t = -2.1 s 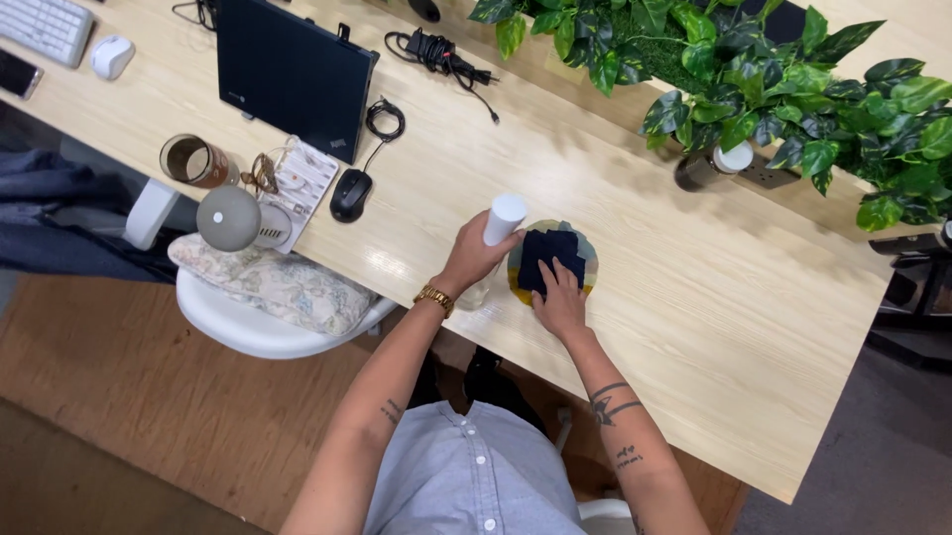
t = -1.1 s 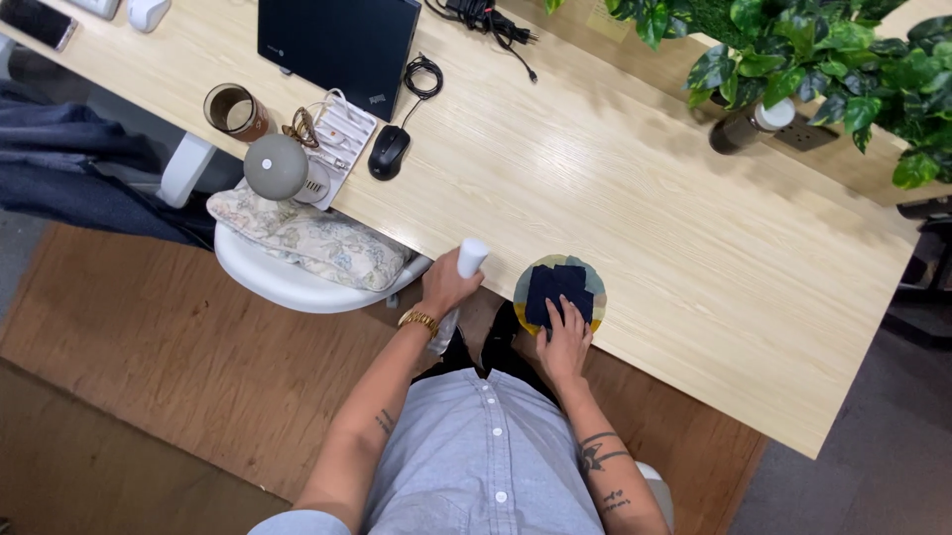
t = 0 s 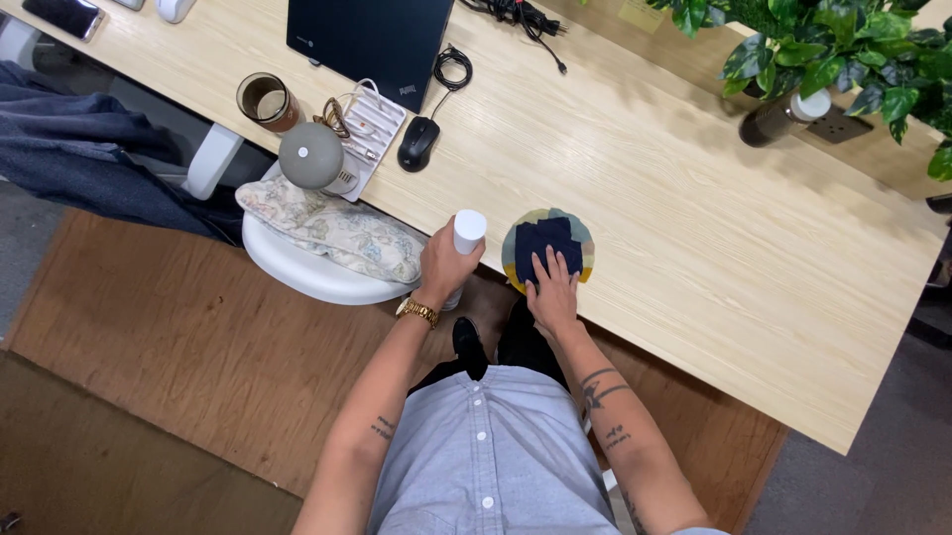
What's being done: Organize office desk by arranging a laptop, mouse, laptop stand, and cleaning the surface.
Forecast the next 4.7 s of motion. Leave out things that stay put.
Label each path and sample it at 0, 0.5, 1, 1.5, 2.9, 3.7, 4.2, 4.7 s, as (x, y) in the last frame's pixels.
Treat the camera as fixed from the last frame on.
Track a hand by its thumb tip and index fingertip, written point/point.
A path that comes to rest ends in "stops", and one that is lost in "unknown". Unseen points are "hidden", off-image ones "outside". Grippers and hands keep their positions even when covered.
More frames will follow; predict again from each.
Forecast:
clear spray bottle with white top: (464, 250) (484, 156) (492, 110) (478, 114) (447, 151) (449, 159) (427, 185) (442, 192)
round patchwork cleaning cloth: (547, 251) (528, 220) (528, 220) (528, 220) (510, 71) (592, 94) (464, 168) (519, 242)
bundled black power cord: (513, 10) (513, 10) (486, 1) outside outside stops
left hand: (482, 240)/(465, 220) (508, 155)/(493, 123) (516, 109)/(504, 71) (503, 111)/(489, 77) (476, 140)/(453, 111) (478, 152)/(456, 121) (456, 175)/(434, 146) (472, 187)/(453, 155)
right hand: (528, 283)/(534, 253) (534, 158)/(535, 143) (517, 62)/(525, 25) (482, 29)/outside (483, 75)/(493, 40) (564, 99)/(576, 66) (439, 182)/(444, 144) (493, 256)/(500, 220)

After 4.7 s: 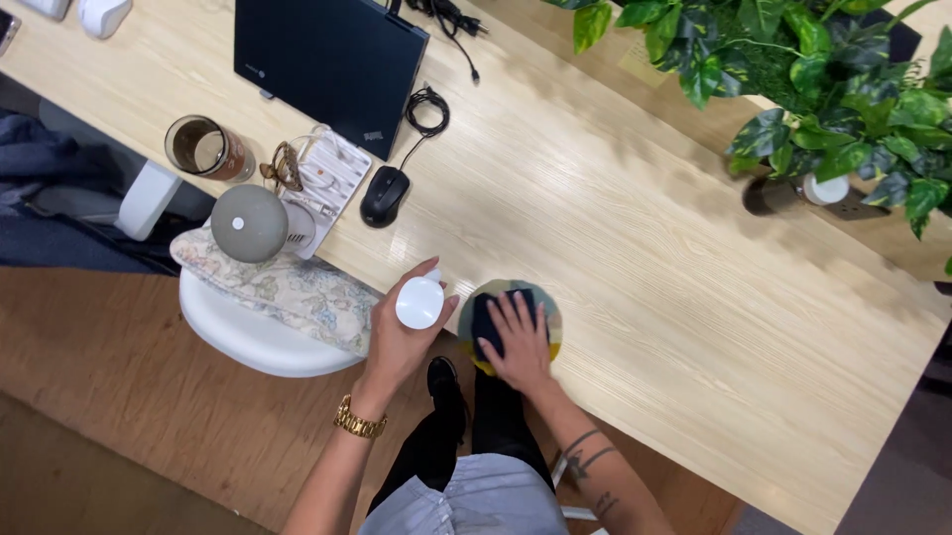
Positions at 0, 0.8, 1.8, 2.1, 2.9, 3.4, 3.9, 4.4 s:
clear spray bottle with white top: (419, 306) (474, 245) (505, 317) (499, 373) (586, 363) (622, 294) (590, 300) (570, 394)
round patchwork cleaning cloth: (510, 324) (524, 137) (559, 273) (538, 360) (594, 377) (692, 222) (681, 214) (577, 349)
left hand: (456, 302)/(436, 260) (507, 248)/(490, 205) (536, 316)/(524, 268) (530, 372)/(516, 325) (608, 368)/(603, 323) (647, 299)/(632, 253) (615, 300)/(597, 256) (597, 393)/(587, 343)
right hand: (480, 342)/(490, 301) (489, 147)/(512, 111) (515, 277)/(538, 242) (500, 360)/(514, 326) (547, 374)/(571, 341) (641, 217)/(668, 185) (626, 211)/(655, 179) (531, 347)/(543, 309)

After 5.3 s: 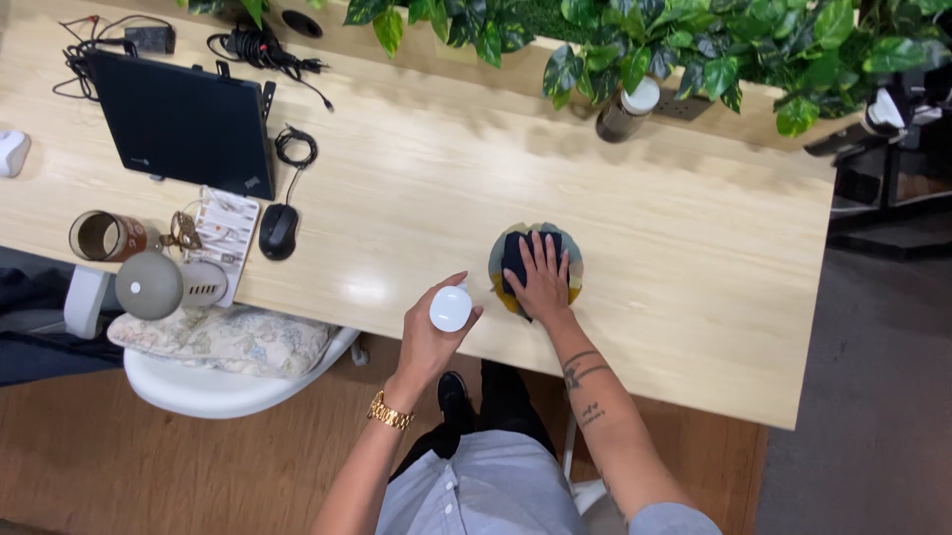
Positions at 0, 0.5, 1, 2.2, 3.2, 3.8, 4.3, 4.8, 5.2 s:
clear spray bottle with white top: (451, 312) (489, 218) (492, 192) (513, 211) (513, 211) (513, 211) (513, 211) (513, 211) (491, 211)
round patchwork cleaning cloth: (535, 269) (549, 183) stops
smoky tumbler with white lid: (626, 111) (626, 111) (637, 111) (410, 298) (318, 149) (332, 73) (331, 82) stops
left hand: (482, 310)/(465, 273) (523, 207)/(507, 173) (532, 179)/(507, 143) (410, 311)/(406, 284) (353, 240)/(337, 210) (370, 259)/(352, 225) (365, 250)/(350, 223) (447, 237)/(417, 186) (500, 229)/(485, 175)
right hand: (506, 272)/(523, 236) (533, 180)/(547, 159) (598, 133)/(643, 128) (415, 312)/(435, 272) (327, 173)/(346, 138) (333, 101)/(360, 67) (368, 140)/(396, 117) (460, 250)/(462, 256) (523, 228)/(535, 197)

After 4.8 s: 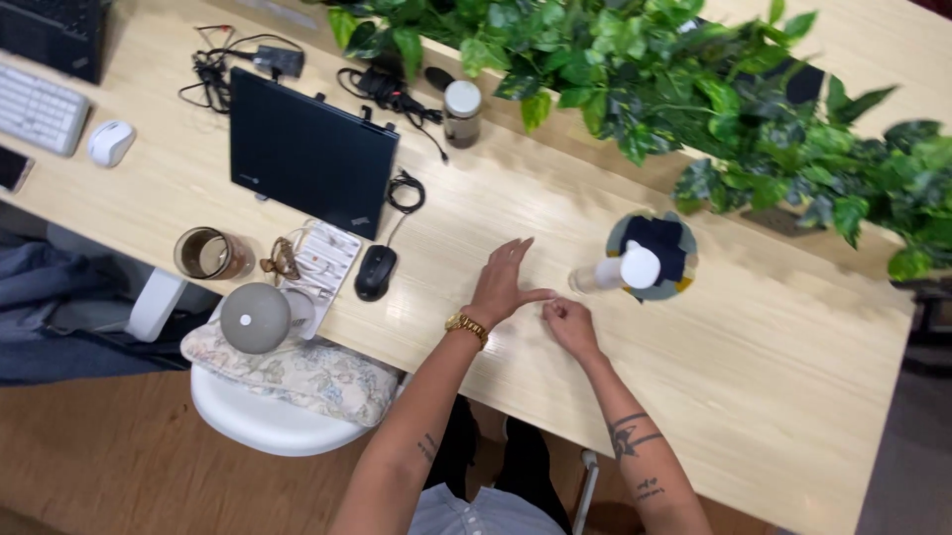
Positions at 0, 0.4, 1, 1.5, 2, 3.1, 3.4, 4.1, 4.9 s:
clear spray bottle with white top: (611, 273) (598, 275) (588, 387) (586, 438) (639, 449) (566, 386) (563, 435) (553, 451) (656, 437)
round patchwork cleaning cloth: (652, 254) (644, 256) (635, 393) (653, 450) (622, 461) (601, 437) (602, 437) (574, 417) (787, 471)
left hand: (552, 294)/(527, 237) (624, 303)/(618, 246) (621, 374)/(607, 349) (633, 439)/(620, 421) (680, 480)/(667, 462) (587, 408)/(577, 395) (596, 456)/(594, 431) (594, 470)/(597, 437) (713, 466)/(709, 431)
right hand: (548, 303)/(547, 309) (613, 292)/(631, 263) (627, 417)/(637, 397) (648, 476)/(657, 468) (597, 474)/(609, 459) (588, 463)/(600, 458) (586, 463)/(598, 457) (537, 425)/(563, 392) (774, 453)/(803, 442)

